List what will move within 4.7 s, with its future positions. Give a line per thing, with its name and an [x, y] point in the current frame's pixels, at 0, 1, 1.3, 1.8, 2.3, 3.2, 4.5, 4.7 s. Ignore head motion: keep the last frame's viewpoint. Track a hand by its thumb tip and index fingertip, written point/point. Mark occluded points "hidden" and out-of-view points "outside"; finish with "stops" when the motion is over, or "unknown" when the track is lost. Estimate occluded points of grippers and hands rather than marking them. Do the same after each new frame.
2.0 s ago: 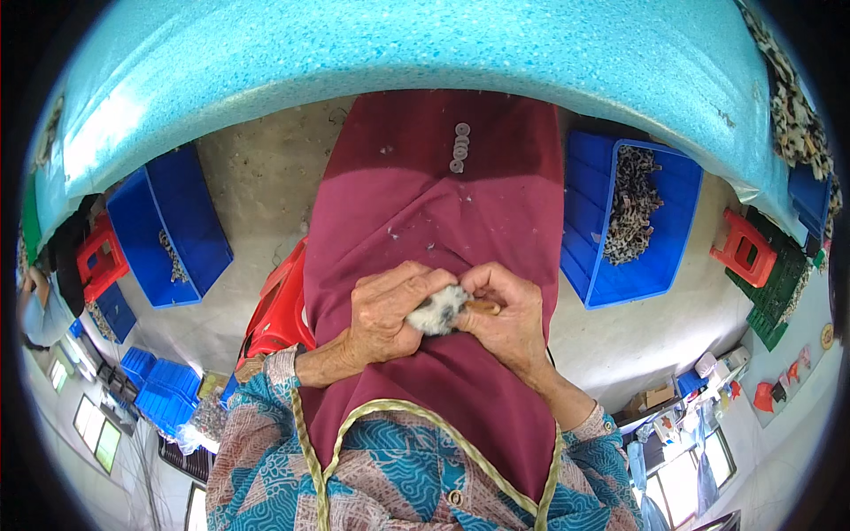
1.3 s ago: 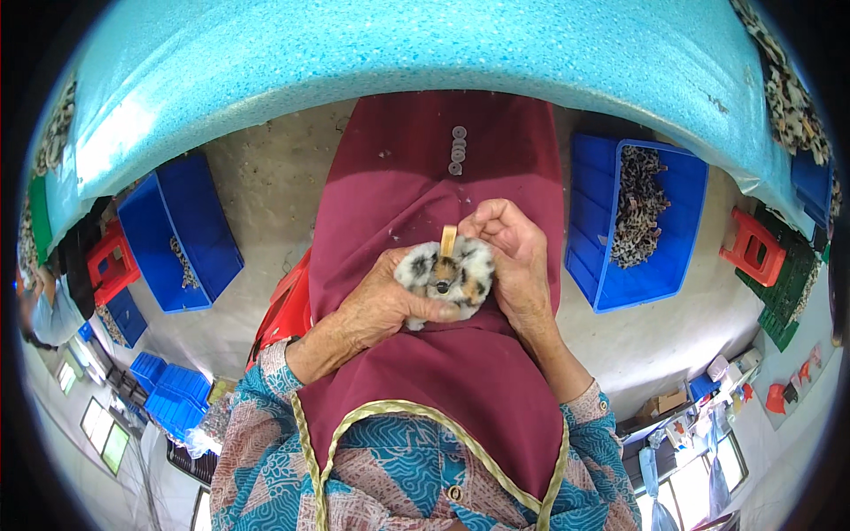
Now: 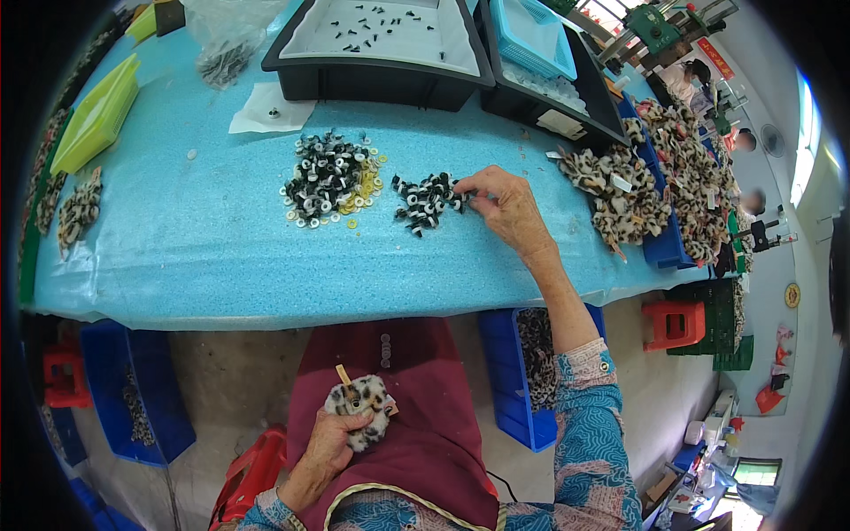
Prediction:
leopard-print plush toy with tan loop: [360, 408] [371, 398] [376, 402] [380, 404] [383, 420] [389, 450] [371, 466] [372, 462]
black and white plastic toy eye: [464, 196] [429, 394] [406, 407] [405, 411] [404, 427] hidden hidden hidden
left hand: [372, 415]/[370, 390] [384, 402]/[383, 383] [388, 409]/[385, 390] [395, 415]/[386, 398] [402, 431]/[396, 412] [393, 450]/[394, 430] [381, 482]/[368, 469] [374, 484]/[368, 473]
right hand: [473, 202]/[461, 191] [430, 400]/[429, 387] [412, 412]/[411, 396] [412, 413]/[412, 402] [412, 425]/[412, 418] [408, 435]/[409, 424] [395, 493]/[396, 487] [392, 487]/[393, 480]

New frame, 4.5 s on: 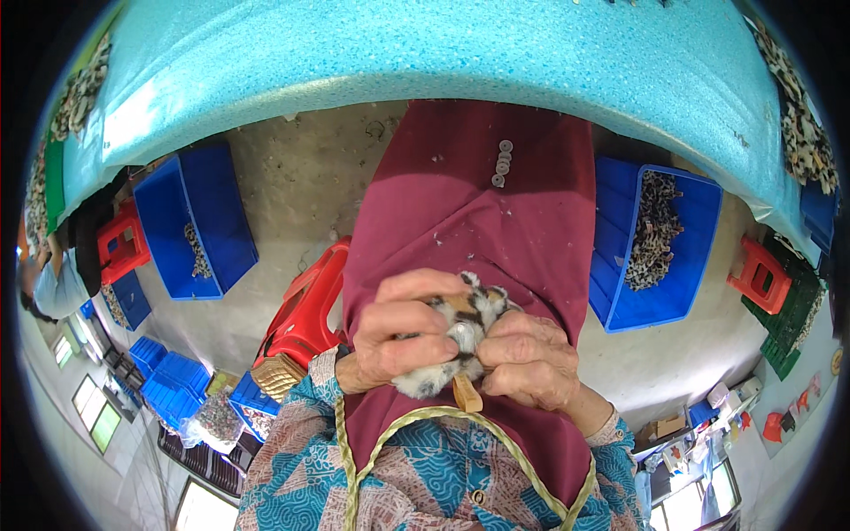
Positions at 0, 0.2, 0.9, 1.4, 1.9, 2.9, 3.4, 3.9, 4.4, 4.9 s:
leopard-print plush toy with tan loop: [457, 335] [459, 328] [457, 335] [464, 339] [478, 332] [456, 318] [449, 307] [449, 280] [460, 273] [482, 276]
left hand: [462, 356]/[454, 346] [451, 357]/[451, 350] [455, 359]/[448, 351] [482, 332]/[478, 318] [495, 334]/[490, 327] [475, 320]/[471, 314] [470, 304]/[467, 285] [449, 278]/[467, 250] [456, 280]/[465, 251] [476, 288]/[489, 259]
right hand: [476, 379]/[485, 379] [475, 369]/[484, 368] [479, 367]/[488, 368] [501, 324]/[509, 322] [523, 148]/[512, 140] [474, 267]/[470, 258] [480, 278]/[473, 265] [475, 294]/[489, 273] [479, 285]/[495, 272] [511, 259]/[524, 247]

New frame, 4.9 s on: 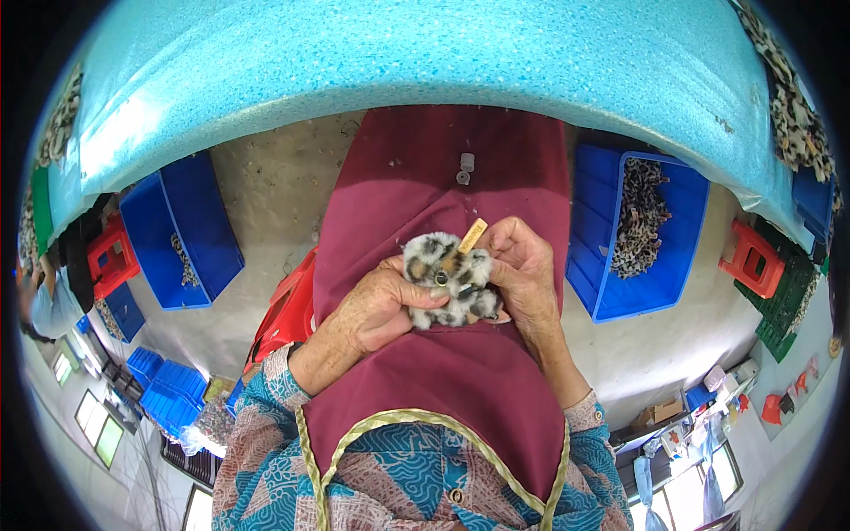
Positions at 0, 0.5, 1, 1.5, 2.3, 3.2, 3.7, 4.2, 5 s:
leopard-print plush toy with tan loop: [450, 279] [464, 292] [458, 299] [453, 293] [464, 289] [406, 246] [412, 242] [409, 238] hidden
left hand: [443, 291]/[457, 260] [442, 281]/[466, 274] [424, 279]/[459, 275] [432, 266]/[457, 261] [440, 256]/[476, 265] [395, 220]/[416, 218] [405, 217]/[425, 213] [402, 213]/[420, 209] unknown
right hand: [479, 260]/[494, 247] [491, 251]/[489, 244] [482, 258]/[473, 236] [474, 257]/[459, 242] [490, 256]/[484, 238] [652, 2]/outside outside outside outside

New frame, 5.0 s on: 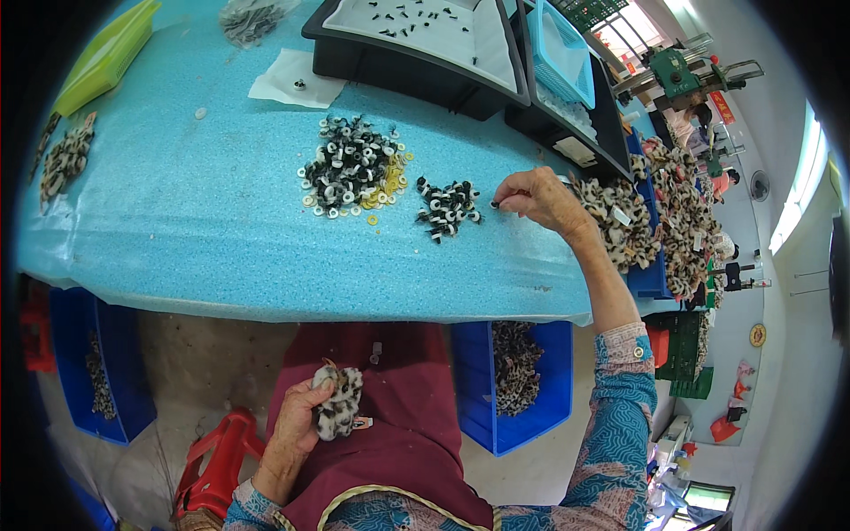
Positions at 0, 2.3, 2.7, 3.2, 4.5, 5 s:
leopard-print plush toy with tan loop: hidden [357, 402] [372, 413] [386, 421] [401, 428] [403, 429]
black and white plastic toy eye: [495, 204] hidden [420, 407] [415, 417] hidden hidden
right hand: [504, 203]/[501, 198] [473, 363]/[468, 357] [423, 405]/[415, 402] [418, 418]/[412, 410] [414, 435]/[412, 428] [420, 438]/[417, 437]

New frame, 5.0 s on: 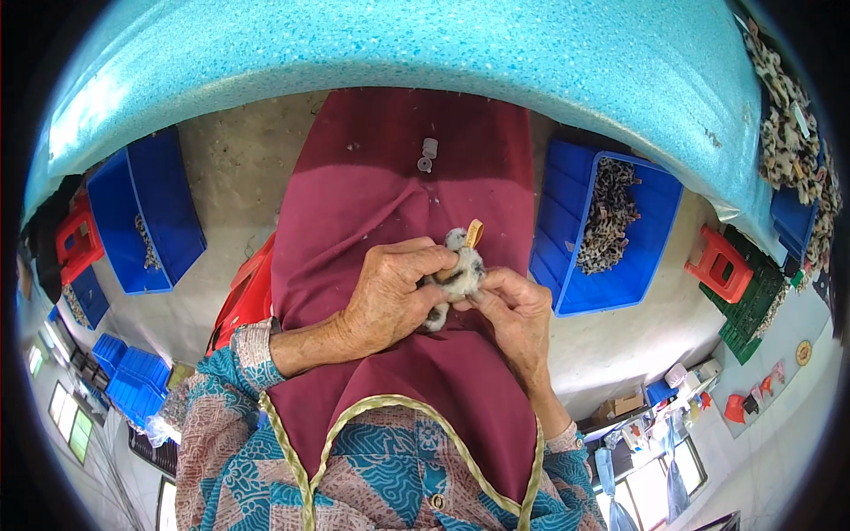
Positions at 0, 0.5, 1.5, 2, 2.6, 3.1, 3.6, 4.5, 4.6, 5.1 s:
leopard-print plush toy with tan loop: [456, 276] [440, 316] [414, 309] [419, 318] [409, 337] [405, 336] [427, 336] stops
left hand: [446, 296]/[455, 270] [417, 330]/[426, 325] [392, 363]/[384, 365] [378, 347]/[380, 344] [379, 344]/[377, 349] [376, 301]/[407, 302] [402, 310]/[417, 319] [389, 322]/[396, 330] stops
right hand: [475, 293]/[471, 290] [466, 335]/[464, 325] [442, 361]/[426, 353] [436, 362]/[424, 357] [441, 357]/[439, 358] [443, 358]/[429, 349] [450, 150]/[442, 141] [420, 300]/[409, 285] [421, 303]/[409, 288] [426, 310]/[421, 279]

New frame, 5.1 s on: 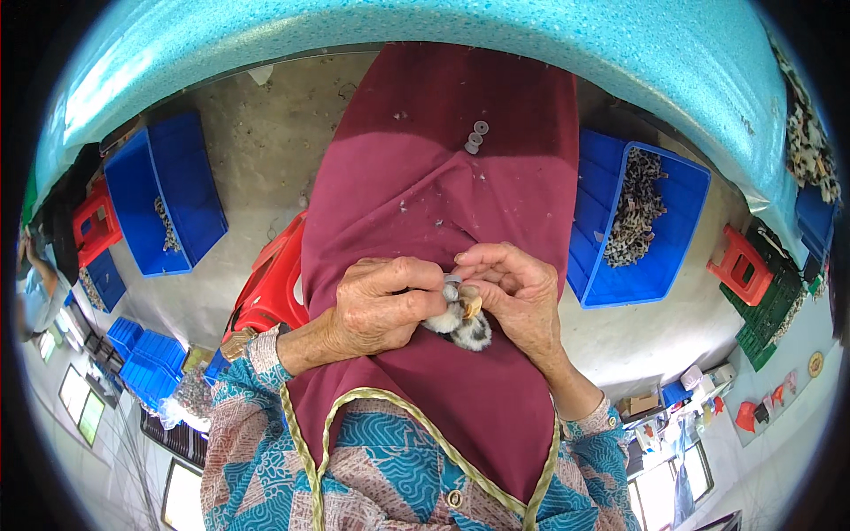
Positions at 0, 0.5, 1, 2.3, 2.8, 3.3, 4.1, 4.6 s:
leopard-print plush toy with tan loop: [461, 317] [456, 311] [446, 299] [513, 255] hidden hidden hidden hidden
left hand: [432, 300]/[436, 304] [422, 284]/[437, 284] [418, 289]/[439, 263] [471, 299]/[502, 255] unknown
right hand: [464, 289]/[460, 257] [462, 285]/[461, 268] [459, 282]/[464, 261] [554, 251]/[552, 239] [722, 255]/[733, 244] [766, 146]/[782, 137] [789, 193]/[789, 162] [569, 190]/[581, 138]

